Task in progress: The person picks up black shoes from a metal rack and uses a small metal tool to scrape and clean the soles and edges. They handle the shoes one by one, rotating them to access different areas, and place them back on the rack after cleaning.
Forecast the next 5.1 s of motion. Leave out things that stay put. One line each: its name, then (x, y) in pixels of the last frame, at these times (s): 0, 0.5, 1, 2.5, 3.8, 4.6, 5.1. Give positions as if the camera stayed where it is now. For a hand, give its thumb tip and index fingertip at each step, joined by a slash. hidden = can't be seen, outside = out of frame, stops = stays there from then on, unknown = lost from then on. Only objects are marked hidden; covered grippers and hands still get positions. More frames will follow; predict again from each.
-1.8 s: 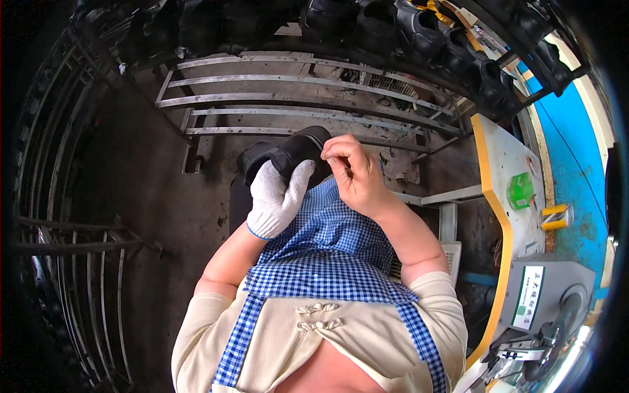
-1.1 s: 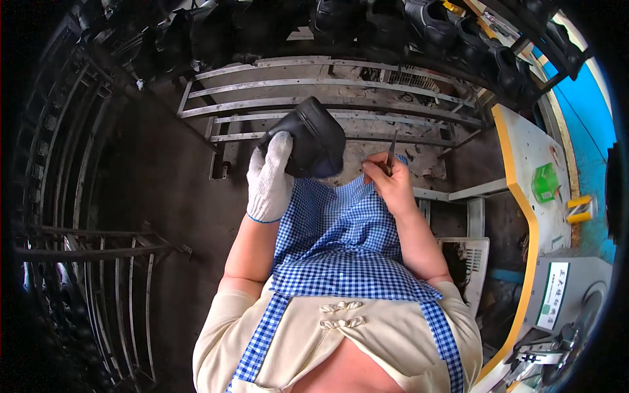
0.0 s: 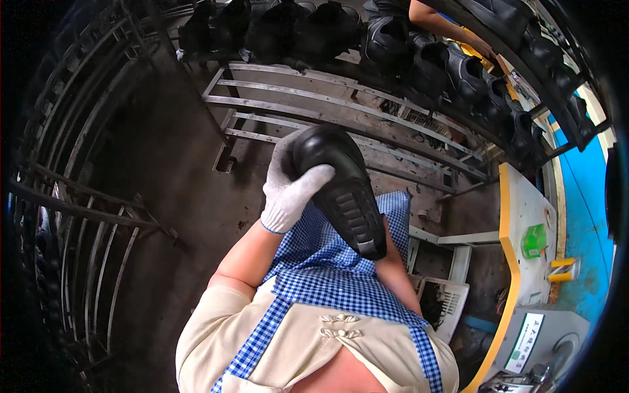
black shoe: (339, 187) (339, 189) (354, 190) (583, 127) (591, 109) hidden hidden
black shoe: hidden hidden hidden (558, 77) (560, 207) (360, 192) (344, 186)
small metal scraping tool: hidden hidden (437, 206) hidden hidden hidden (355, 210)
left hand: (328, 169)/(308, 132) (331, 181)/(314, 140) (284, 161)/(281, 139) (278, 187)/(281, 169) (302, 198)/(308, 194) (353, 197)/(361, 181) (348, 201)/(350, 183)
right hand: (380, 212)/(355, 209) (376, 212)/(355, 207) (399, 242)/(419, 196) (572, 139)/(578, 152) (533, 240)/(562, 260) (370, 208)/(383, 179) (366, 198)/(369, 194)

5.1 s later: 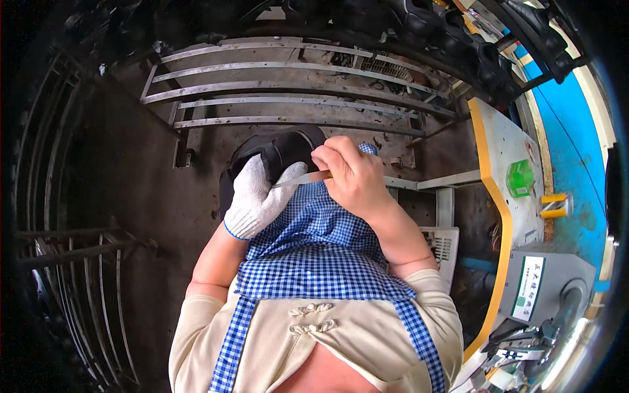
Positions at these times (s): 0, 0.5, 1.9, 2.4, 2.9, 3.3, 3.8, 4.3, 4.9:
black shoe: (285, 155) (284, 146) (282, 152) (279, 166) (253, 189) (269, 202) (274, 201) stops
left hand: (297, 169)/(295, 148) (294, 167)/(293, 148) (232, 150)/(199, 114) (260, 167)/(228, 121) (264, 181)/(245, 131) (285, 195)/(270, 146) (289, 194)/(276, 148) stops
right hand: (317, 162)/(318, 156) (313, 163)/(319, 157) (358, 165)/(319, 161) (325, 172)/(301, 176) (334, 168)/(325, 145) (324, 183)/(304, 167) (326, 183)/(306, 168) stops

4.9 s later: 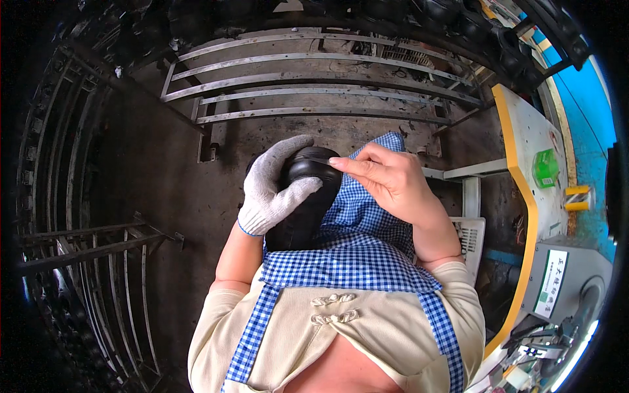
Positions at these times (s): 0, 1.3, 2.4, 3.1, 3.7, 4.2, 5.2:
black shoe: (304, 195) (305, 195) (308, 200) (308, 198) (307, 196) (308, 196) (275, 164)
small metal scraping tool: (329, 161) (345, 161) (344, 165) (357, 168) (351, 167) (352, 166) hidden
left hand: (319, 185)/(303, 142) (323, 189)/(306, 140) (326, 195)/(312, 145) (326, 193)/(310, 143) (323, 190)/(309, 142) (323, 190)/(309, 143) (200, 133)/(224, 116)
right hand: (354, 175)/(334, 162) (375, 176)/(353, 165) (376, 176)/(354, 166) (385, 179)/(365, 170) (378, 179)/(360, 169) (378, 180)/(360, 168) (337, 216)/(348, 159)

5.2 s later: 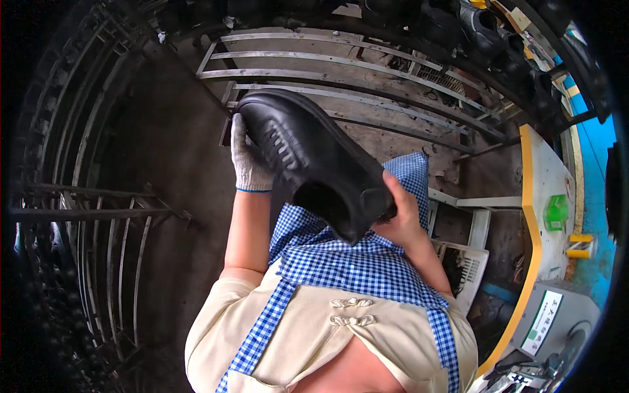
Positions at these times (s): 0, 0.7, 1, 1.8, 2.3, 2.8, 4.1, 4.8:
black shoe: (313, 162) (395, 140) (590, 142) hidden hidden hidden hidden hidden
black shoe: hidden hidden hidden hidden hidden (511, 118) (383, 154) (336, 152)
small metal scraping tool: hidden (478, 180) (555, 247) (563, 73) (555, 135) (523, 211) (450, 153) (419, 172)
left hand: (239, 117)/(265, 105) (263, 122)/(290, 111) (271, 137)/(295, 131) (289, 169)/(301, 163) (295, 176)/(307, 169) (317, 163)/(337, 143) (335, 157)/(325, 124) (313, 142)/(323, 133)
right hand: (359, 224)/(382, 171) (454, 198)/(447, 167) (551, 210)/(557, 192) (555, 46)/(573, 63) (540, 22)/(569, 46) (520, 204)/(518, 182) (417, 160)/(425, 134) (378, 204)/(390, 163)

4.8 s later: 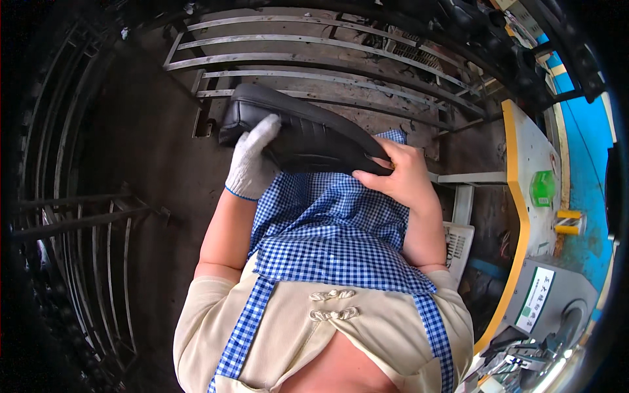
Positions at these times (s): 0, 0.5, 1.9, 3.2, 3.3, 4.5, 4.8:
black shoe: (303, 133) (288, 145) (293, 149) (325, 147) (318, 151) (335, 133) (339, 130)
small metal scraping tool: (395, 149) (364, 169) (359, 145) hidden hidden hidden hidden
left hand: (279, 124)/(290, 114) (317, 155)/(317, 145) (328, 171)/(328, 158) (301, 153)/(286, 101) (314, 151)/(295, 93) (271, 130)/(295, 127) (268, 127)/(286, 123)
right hand: (354, 185)/(365, 141) (348, 152)/(350, 138) (357, 144)/(370, 132) (332, 143)/(346, 107) (322, 147)/(335, 108) (343, 181)/(380, 108) (362, 171)/(392, 110)

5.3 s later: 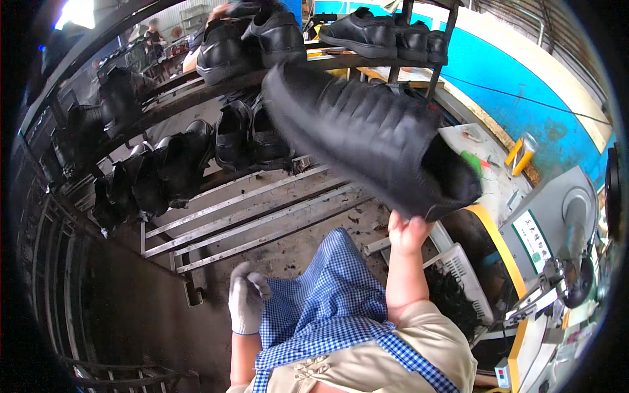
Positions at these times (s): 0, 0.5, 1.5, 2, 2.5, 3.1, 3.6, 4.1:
black shoe: (369, 138) (345, 35) (325, 35) hidden hidden hidden hidden hidden
black shoe: (277, 38) (277, 38) (338, 108) (259, 275) (254, 298) (262, 306) stops
small metal scraping tool: hidden hidden (411, 169) (348, 221) (289, 264) (270, 280) (275, 275) (276, 271)
left hand: (236, 277)/(245, 264) (265, 295)/(268, 285) (270, 292)/(275, 282) (211, 270)/(208, 260) (259, 289)/(239, 261) (276, 297)/(256, 267) (274, 296)/(256, 267) (277, 291)/(258, 265)
right hand: (408, 211)/(422, 177) (341, 55)/(370, 50) (377, 158)/(390, 134) (327, 292)/(313, 257) (297, 269)/(282, 261) (296, 279)/(272, 278) (300, 274)/(278, 273) (303, 269)/(283, 269)

